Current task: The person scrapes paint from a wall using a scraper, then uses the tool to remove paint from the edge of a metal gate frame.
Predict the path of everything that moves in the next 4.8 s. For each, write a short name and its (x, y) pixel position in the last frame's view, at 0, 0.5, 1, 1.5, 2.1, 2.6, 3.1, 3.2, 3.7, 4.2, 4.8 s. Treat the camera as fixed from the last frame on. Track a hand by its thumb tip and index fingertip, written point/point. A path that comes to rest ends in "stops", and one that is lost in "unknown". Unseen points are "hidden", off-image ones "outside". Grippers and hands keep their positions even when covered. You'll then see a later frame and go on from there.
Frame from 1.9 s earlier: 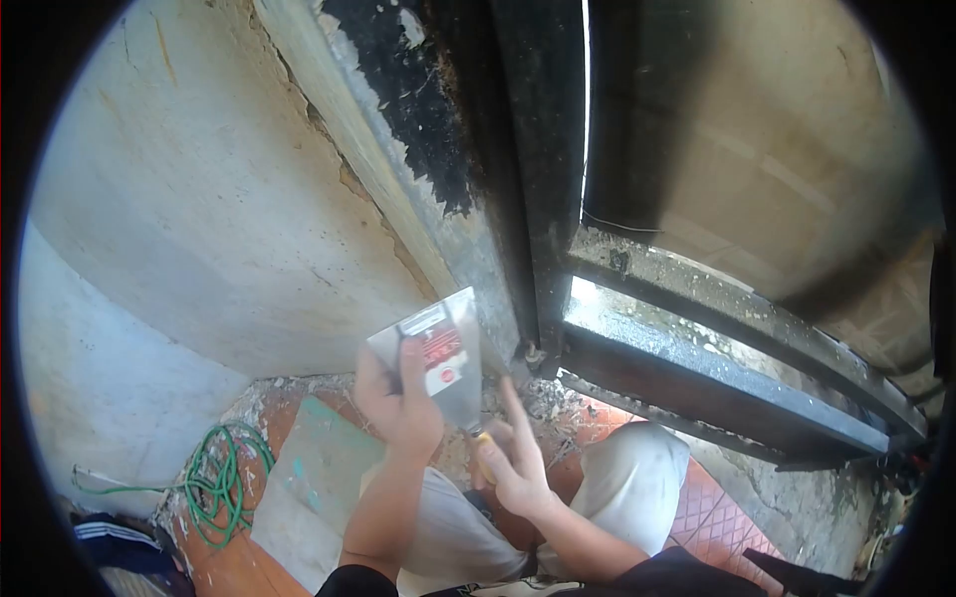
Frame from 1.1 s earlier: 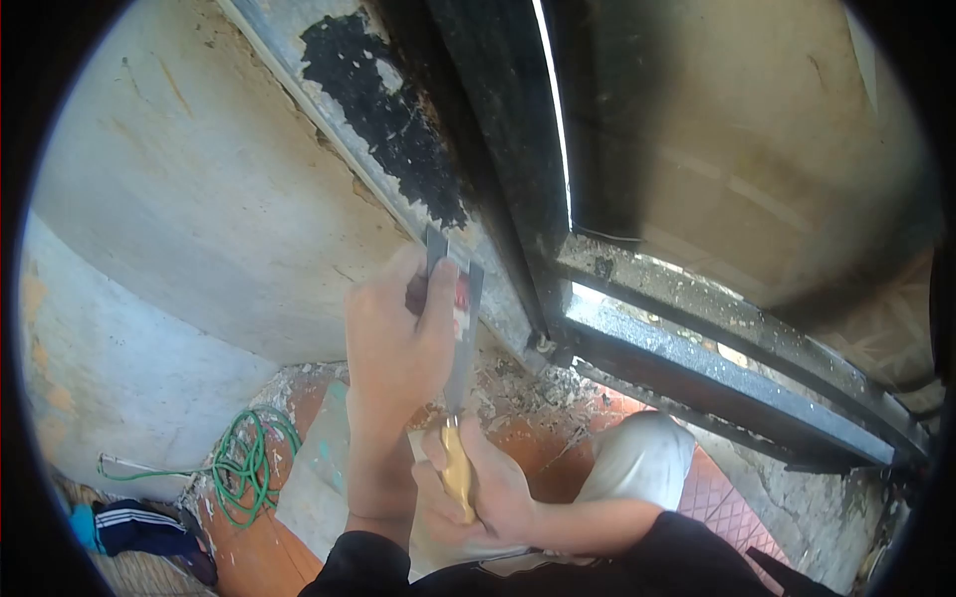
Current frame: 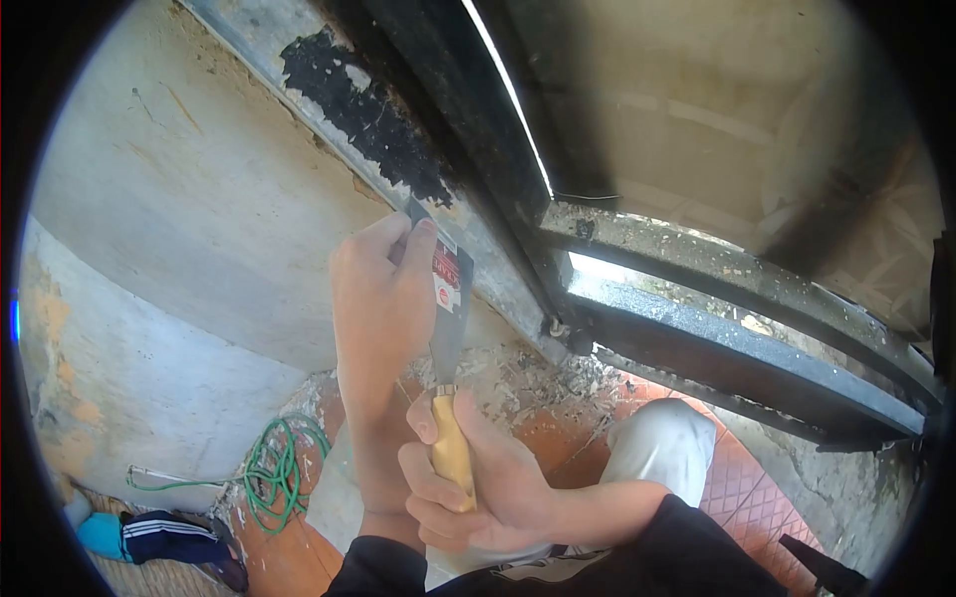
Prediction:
metal paint scraper with wooden handle: (447, 340) (446, 315) (464, 308) (466, 321) (467, 325) (460, 320) (463, 329) (460, 325) (481, 314) (484, 344) (505, 335)
left hand: (422, 218)/(415, 263) (428, 215)/(422, 260) (450, 223)/(441, 266) (452, 236)/(444, 280) (447, 234)/(441, 275) (434, 234)/(437, 280) (442, 237)/(440, 281) (441, 238)/(438, 282) (466, 240)/(460, 278) (479, 271)/(467, 305) (502, 282)/(489, 313)
right hand: (465, 382)/(425, 427) (458, 362)/(416, 396) (468, 358)/(427, 394) (465, 372)/(425, 411) (473, 371)/(436, 413) (466, 372)/(431, 417) (467, 385)/(430, 426) (457, 378)/(422, 419) (482, 367)/(440, 399) (476, 390)/(435, 416) (496, 375)/(465, 401)

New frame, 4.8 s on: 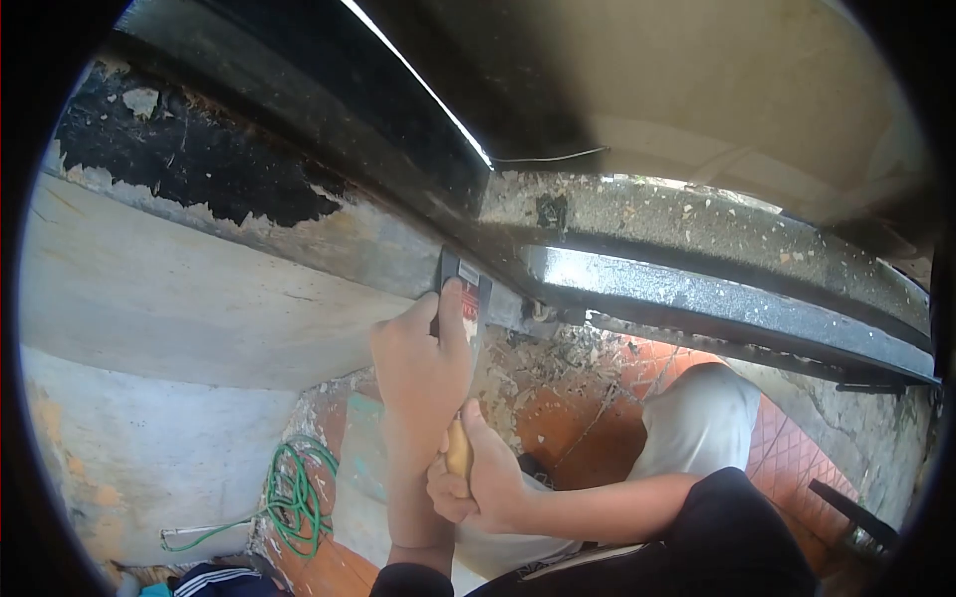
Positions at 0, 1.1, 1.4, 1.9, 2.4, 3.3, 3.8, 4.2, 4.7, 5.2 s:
metal paint scraper with wooden handle: (472, 355) (488, 356) (420, 362) (360, 362) (359, 342) (369, 309) (369, 308) (412, 309) (417, 297) (424, 294)
left hand: (453, 290)/(446, 333) (477, 306)/(472, 333) (361, 291)/(385, 332) (340, 340)/(363, 381) (302, 332)/(330, 377) (274, 317)/(316, 321) (281, 314)/(326, 340) (338, 321)/(362, 360) (345, 310)/(370, 339) (359, 311)/(376, 333)
right hand: (473, 401)/(441, 443) (483, 403)/(460, 442) (444, 423)/(433, 473) (414, 460)/(401, 502) (403, 418)/(375, 425) (453, 355)/(427, 332) (458, 368)/(436, 335) (473, 333)/(457, 306) (483, 309)/(468, 305) (480, 305)/(469, 310)

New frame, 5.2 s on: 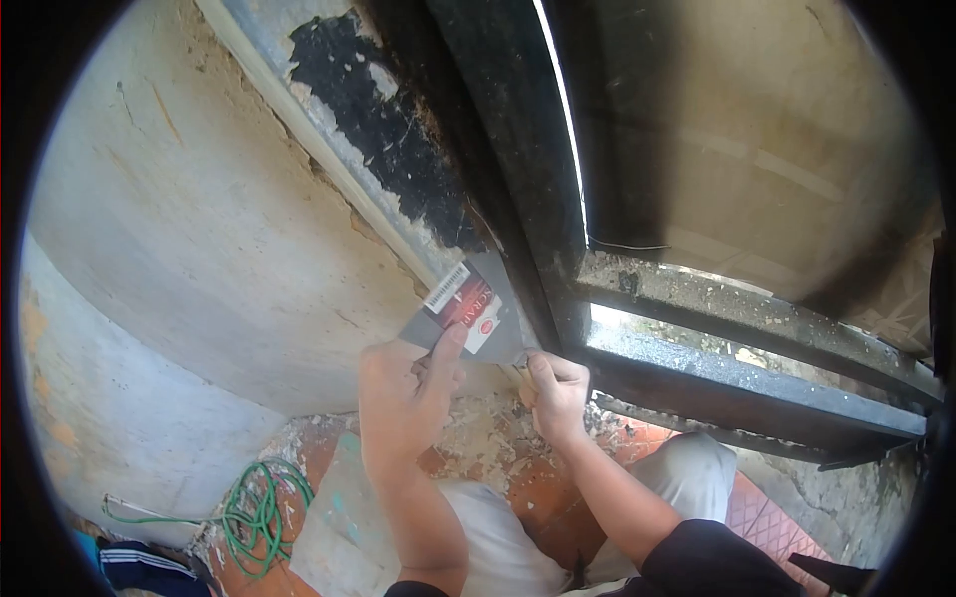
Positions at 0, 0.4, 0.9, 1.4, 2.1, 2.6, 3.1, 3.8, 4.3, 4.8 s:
metal paint scraper with wooden handle: (494, 336) (463, 318) (475, 323) (450, 309) (479, 364) (462, 414) (480, 402) (491, 380) (505, 385) (497, 388)
left hand: (459, 331)/(458, 355) (448, 322)/(458, 362) (445, 329)/(448, 355) (434, 344)/(443, 364) (464, 312)/(463, 330) (435, 356)/(441, 348) (465, 341)/(458, 375) (475, 318)/(469, 363) (489, 319)/(472, 365) (481, 315)/(466, 368)
right hand: (529, 357)/(516, 361) (516, 366)/(497, 357) (538, 370)/(514, 346) (542, 379)/(514, 353) (505, 407)/(478, 424) (460, 508)/(427, 519) (480, 471)/(447, 483) (485, 435)/(446, 448) (482, 443)/(467, 444) (466, 518)/(470, 516)

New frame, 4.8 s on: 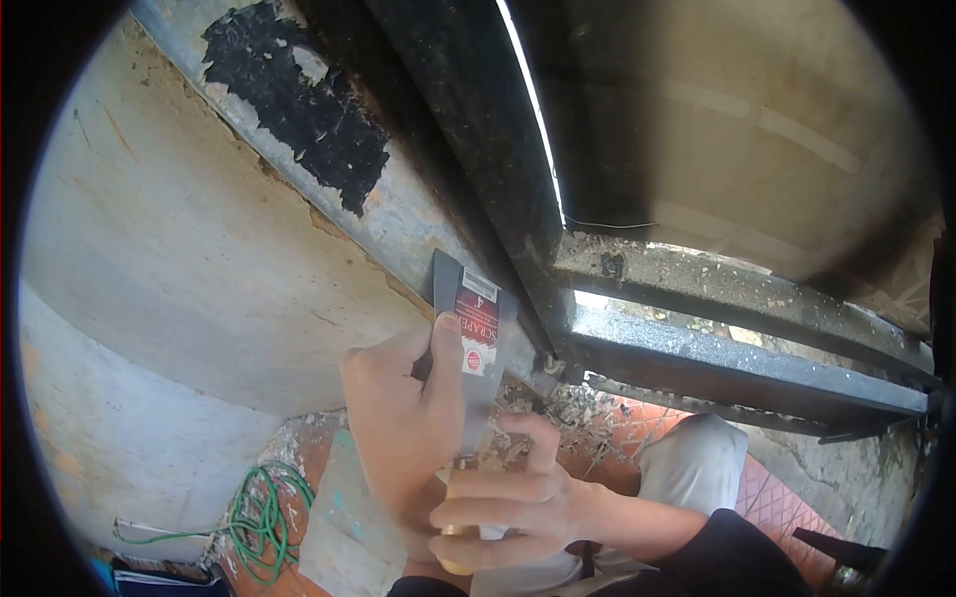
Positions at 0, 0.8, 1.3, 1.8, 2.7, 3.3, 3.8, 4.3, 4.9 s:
metal paint scraper with wooden handle: (472, 391) (457, 362) (437, 406) (458, 372) (447, 396) (449, 395) (439, 375) (465, 378) (463, 375)
left hand: (449, 313)/(438, 371) (391, 395)/(382, 338) (485, 362)/(414, 342) (454, 304)/(454, 323) (438, 336)/(444, 360) (438, 324)/(449, 354) (444, 310)/(446, 327) (469, 322)/(465, 313) (472, 320)/(467, 316)
right hand: (450, 529)/(453, 529) (412, 569)/(450, 560) outside (416, 594)/(476, 556) outside/(486, 579) outside/(470, 577) (408, 572)/(443, 554) (462, 567)/(486, 552) (465, 575)/(487, 557)

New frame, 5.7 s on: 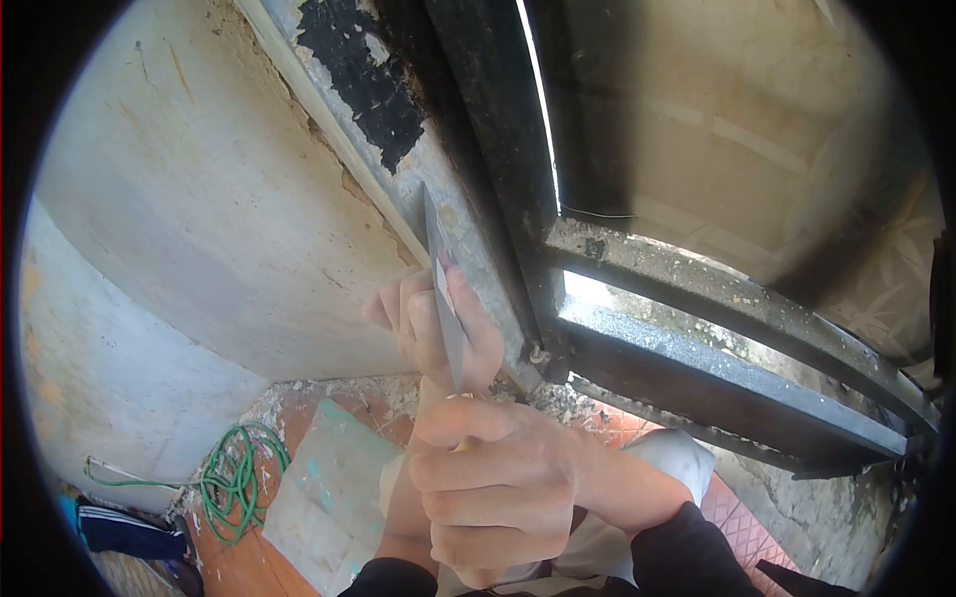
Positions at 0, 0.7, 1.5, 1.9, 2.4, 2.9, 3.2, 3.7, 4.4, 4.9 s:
metal paint scraper with wooden handle: (451, 325) (440, 313) (434, 293) (440, 303) (447, 295) (476, 312) (462, 308) (462, 303) (479, 301) (466, 280)
left hand: (454, 269)/(448, 269) (456, 246)/(444, 246) (454, 241)/(440, 241) (464, 241)/(449, 248) (469, 244)/(463, 257) (507, 261)/(492, 267) (488, 257)/(475, 266) (484, 255)/(475, 268) (500, 256)/(487, 256) (478, 245)/(472, 247)
right hand: (454, 538)/(475, 524) (412, 552)/(434, 504) (389, 499)/(416, 481) (414, 548)/(449, 512) (405, 496)/(427, 482) (392, 500)/(412, 487) (413, 520)/(428, 503) (418, 510)/(435, 489) (407, 505)/(442, 499) (440, 498)/(481, 488)

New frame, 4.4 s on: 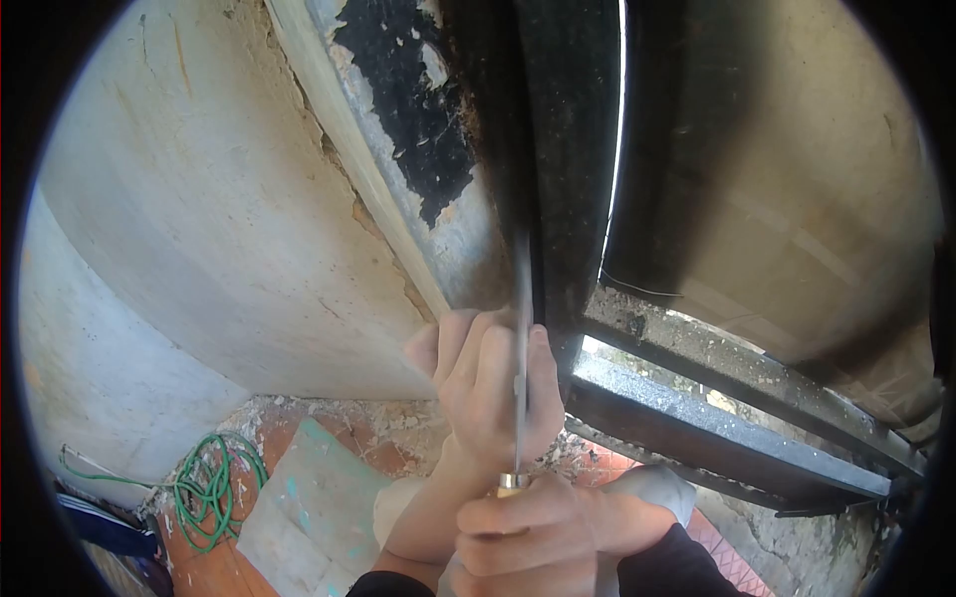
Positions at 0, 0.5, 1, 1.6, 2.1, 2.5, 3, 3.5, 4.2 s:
metal paint scraper with wooden handle: (521, 385) (510, 362) (523, 401) (482, 395) (461, 398) (465, 381) (478, 390) (473, 399) (478, 392)
left hand: (540, 329)/(524, 327) (515, 314)/(511, 318) (535, 378)/(513, 374) (498, 364)/(487, 363) (482, 342)/(475, 361) (500, 340)/(473, 357) (491, 338)/(490, 368) (487, 346)/(479, 382) (499, 341)/(490, 361)
right hand: (444, 593)/(477, 583) (480, 587)/(522, 577) outside/(519, 581) (453, 578)/(470, 566) outside/(471, 592) outside/(466, 582) outside/(484, 593) outside/(482, 593) (431, 589)/(447, 581)

